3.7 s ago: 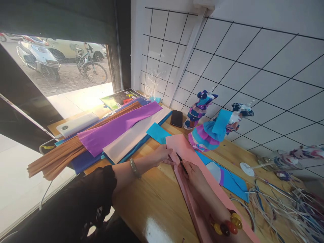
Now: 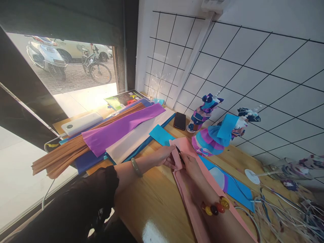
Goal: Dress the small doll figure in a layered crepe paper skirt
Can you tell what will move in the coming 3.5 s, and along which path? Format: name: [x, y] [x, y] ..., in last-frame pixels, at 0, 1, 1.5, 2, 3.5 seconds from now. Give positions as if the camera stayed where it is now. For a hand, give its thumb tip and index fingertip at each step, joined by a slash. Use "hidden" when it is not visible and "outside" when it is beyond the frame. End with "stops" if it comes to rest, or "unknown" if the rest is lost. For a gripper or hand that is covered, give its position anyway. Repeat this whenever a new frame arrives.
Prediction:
pink crepe paper sheet: [201, 173] [200, 171] [201, 171] [202, 172] [209, 214]
scissors with yellow and black handles: [181, 158] [178, 154] [178, 151] [178, 150] [258, 235]
left hand: [176, 146]/[179, 159] [173, 147]/[173, 148] [172, 148]/[173, 150] [173, 149]/[173, 149] [175, 141]/[173, 145]
right hand: [177, 153]/[177, 149] [174, 151]/[173, 150] [174, 152]/[175, 158] [173, 148]/[173, 145] [254, 241]/[252, 236]

